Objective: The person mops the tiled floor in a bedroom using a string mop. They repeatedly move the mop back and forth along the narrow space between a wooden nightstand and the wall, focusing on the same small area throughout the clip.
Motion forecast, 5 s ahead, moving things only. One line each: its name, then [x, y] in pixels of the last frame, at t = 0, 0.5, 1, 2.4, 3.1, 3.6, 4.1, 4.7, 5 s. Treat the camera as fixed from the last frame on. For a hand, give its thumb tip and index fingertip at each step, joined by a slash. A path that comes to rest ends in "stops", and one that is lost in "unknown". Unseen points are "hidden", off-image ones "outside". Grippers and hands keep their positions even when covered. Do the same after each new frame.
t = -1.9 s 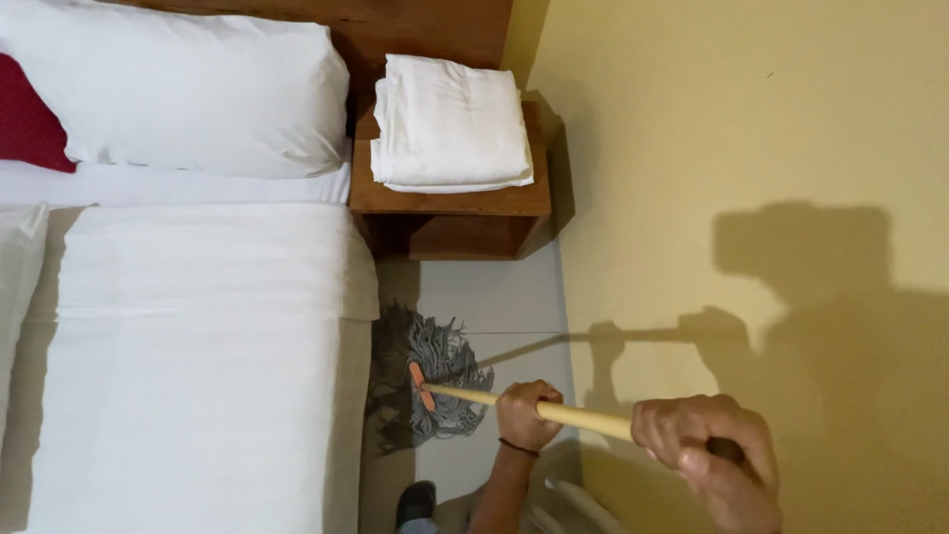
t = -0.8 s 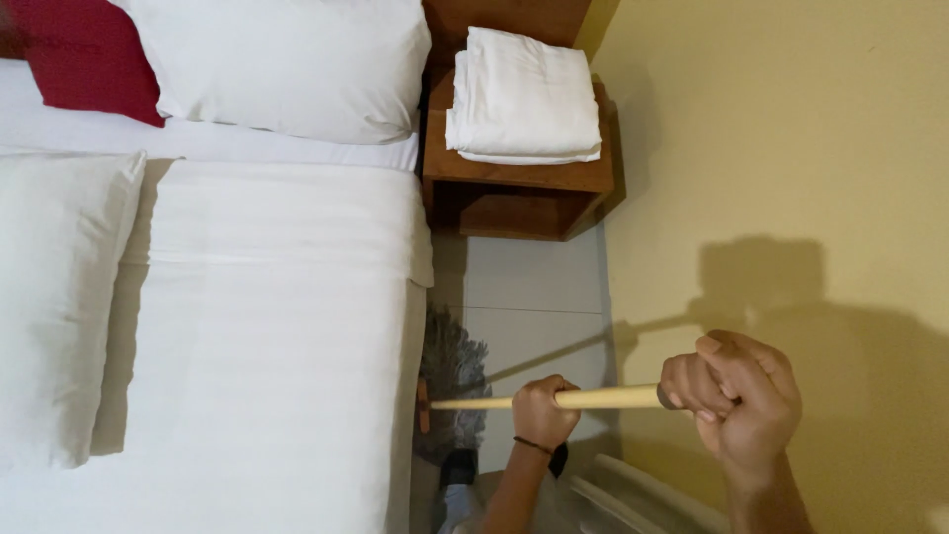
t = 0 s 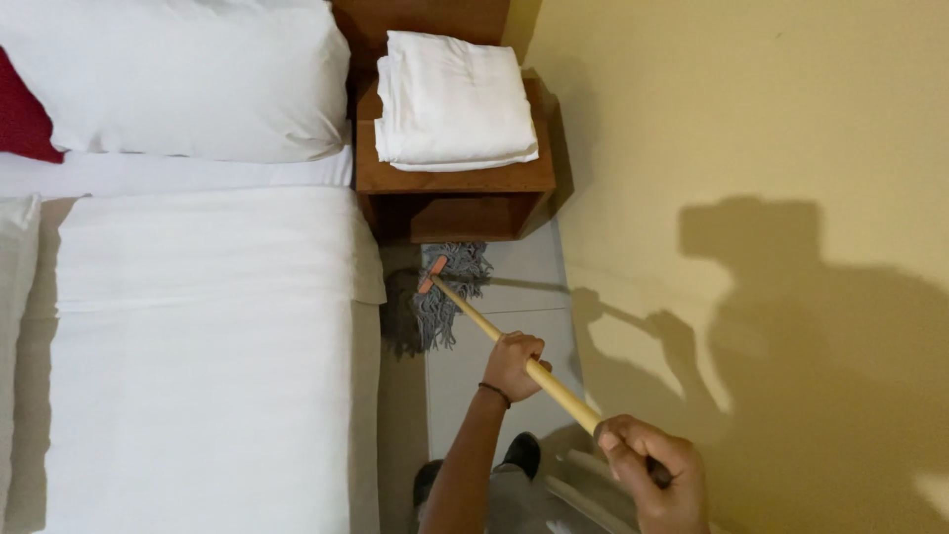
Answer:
grey string mop with wooden handle: [485, 325] [550, 419] [597, 322] [585, 149] [619, 207] [635, 292] [606, 298] [457, 328] [480, 389]
left hand: [545, 365]/[532, 368] [621, 449]/[605, 454] [640, 378]/[629, 378] [609, 210]/[601, 215] [651, 257]/[643, 264] [672, 333]/[660, 344] [651, 349]/[640, 351] [514, 349]/[504, 361] [546, 391]/[542, 401]
right hand: [608, 451]/[623, 471] [669, 484]/[681, 504] [738, 477]/[758, 501] [652, 214]/[686, 226] [755, 232]/[773, 270] [822, 366]/[852, 386] [797, 396]/[811, 440] [631, 387]/[643, 431] [695, 397]/[707, 438]

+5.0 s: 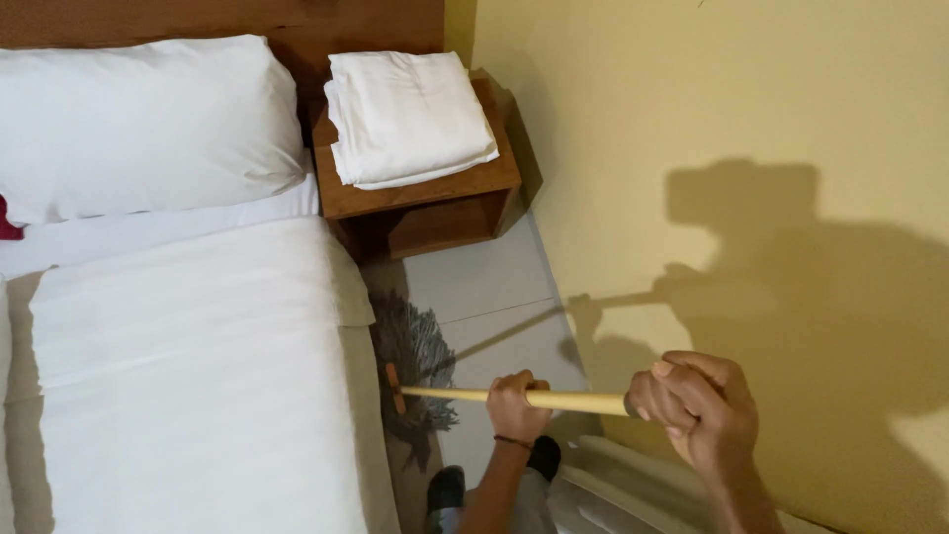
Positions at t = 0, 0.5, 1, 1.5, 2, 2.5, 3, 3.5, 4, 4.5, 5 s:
grey string mop with wooden handle: [472, 395] [593, 360] [549, 356] [445, 354] [531, 363] [598, 278] [617, 285] [582, 203] [534, 122] [555, 137] [543, 119]
left hand: [541, 384]/[538, 394] [653, 372]/[643, 387] [616, 378]/[605, 387] [513, 367]/[504, 378] [596, 356]/[594, 369] [653, 307]/[643, 315] [662, 310]/[649, 323] [624, 255]/[612, 263] [560, 182]/[552, 187] [593, 196]/[587, 202] [575, 187]/[567, 192]
right hand: [668, 372]/[683, 411] [783, 400]/[765, 429] [771, 411]/[781, 468] [626, 414]/[618, 427] [753, 347]/[790, 385] [759, 331]/[778, 340] [782, 289]/[817, 333] [704, 204]/[741, 216] [580, 160]/[606, 170] [658, 87]/[679, 115] [610, 135]/[637, 151]

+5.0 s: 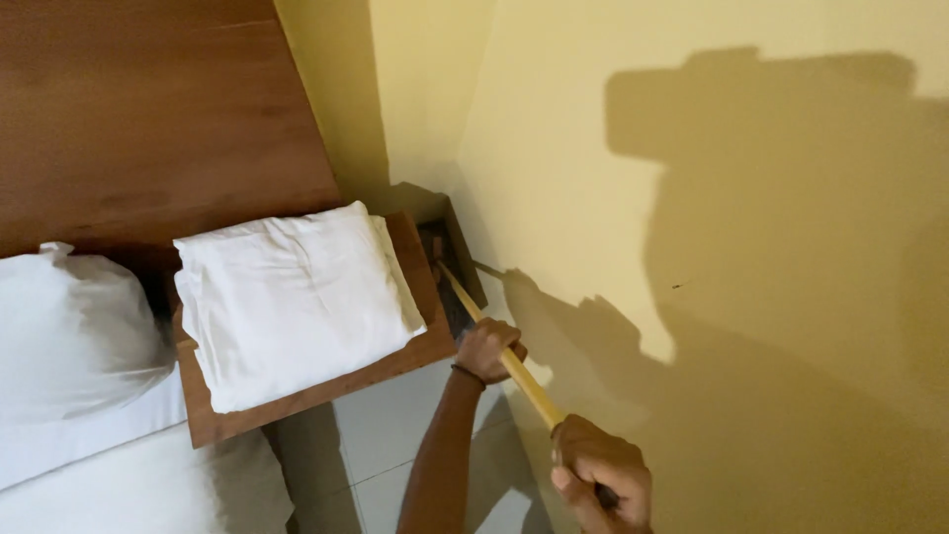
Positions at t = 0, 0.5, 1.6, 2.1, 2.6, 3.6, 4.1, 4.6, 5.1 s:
grey string mop with wooden handle: [473, 310] [479, 358] [489, 360] outside outside outside outside outside outside
left hand: [520, 346]/[510, 351] [526, 363]/[518, 376] [537, 365]/[525, 374] [595, 520]/[589, 527] [538, 503]/[527, 518] outside outside outside outside
right hand: [554, 474]/[592, 498] [606, 429]/[620, 475] [622, 437]/[622, 500] outside outside outside outside outside outside

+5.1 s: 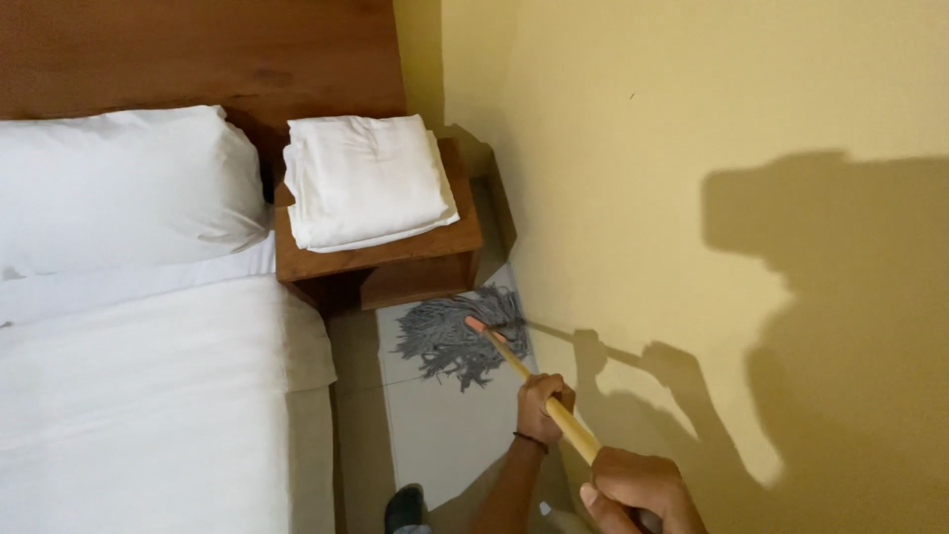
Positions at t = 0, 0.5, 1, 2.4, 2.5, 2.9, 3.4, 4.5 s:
grey string mop with wooden handle: [517, 365] [521, 294] [510, 216] [498, 191] [502, 188] [527, 258] [554, 382] [353, 430]
left hand: [568, 394]/[559, 404] [565, 340]/[551, 348] [554, 277]/[543, 280] [530, 257]/[524, 256] [534, 247]/[529, 248] [572, 302]/[559, 307] [611, 415]/[603, 416] [433, 423]/[425, 437]
right hand: [590, 496]/[626, 519] [569, 376]/[615, 399] [553, 237]/[593, 254] [547, 250]/[551, 255] [560, 235]/[573, 249] [618, 303]/[609, 321] [679, 433]/[711, 453] [457, 501]/[464, 514]

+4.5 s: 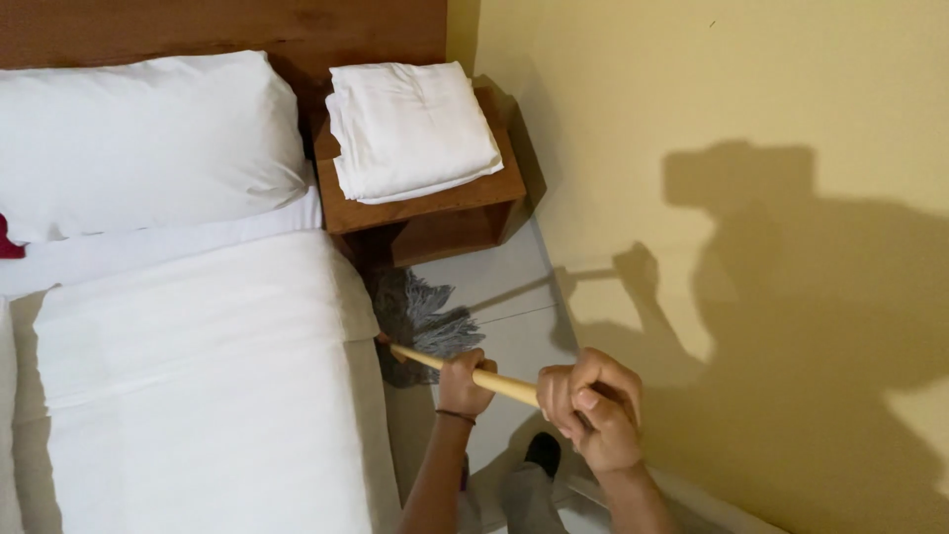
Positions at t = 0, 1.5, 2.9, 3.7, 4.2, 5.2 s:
grey string mop with wooden handle: [432, 362] [450, 357] [619, 303] [537, 127] [561, 151] [562, 167]
left hand: [487, 363]/[481, 376] [516, 373]/[506, 377] [659, 333]/[648, 334] [565, 189]/[559, 190] [603, 205]/[590, 212] [600, 225]/[590, 230]
right hand: [585, 393]/[584, 409] [632, 399]/[636, 429] [811, 315]/[814, 348] [603, 175]/[622, 187] [677, 113]/[685, 137] [667, 169]/[686, 192]

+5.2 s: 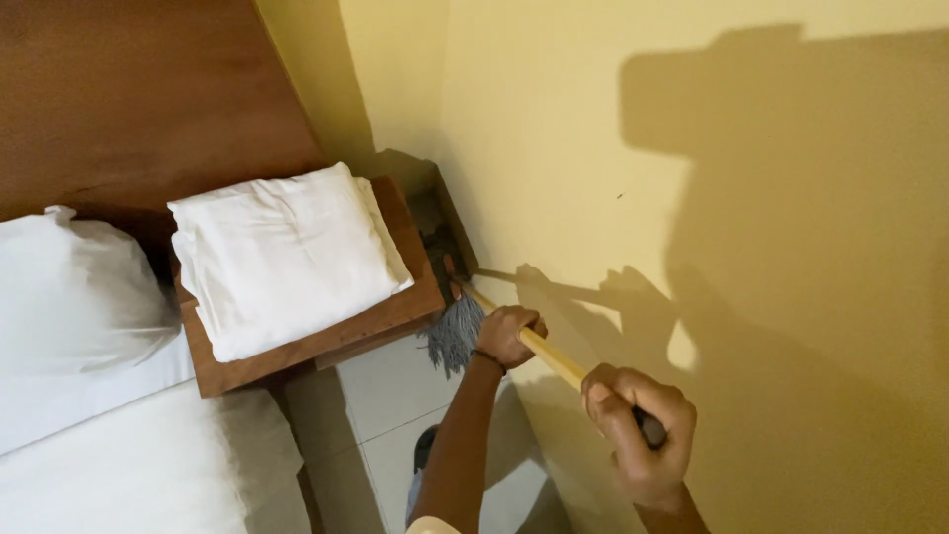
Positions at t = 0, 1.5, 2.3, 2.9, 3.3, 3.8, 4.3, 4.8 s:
grey string mop with wooden handle: [485, 304] outside outside outside outside outside outside outside
left hand: [542, 332]/[532, 336] outside outside outside outside outside outside [483, 518]/outside
right hand: [598, 396]/[624, 437] outside outside outside outside outside outside outside

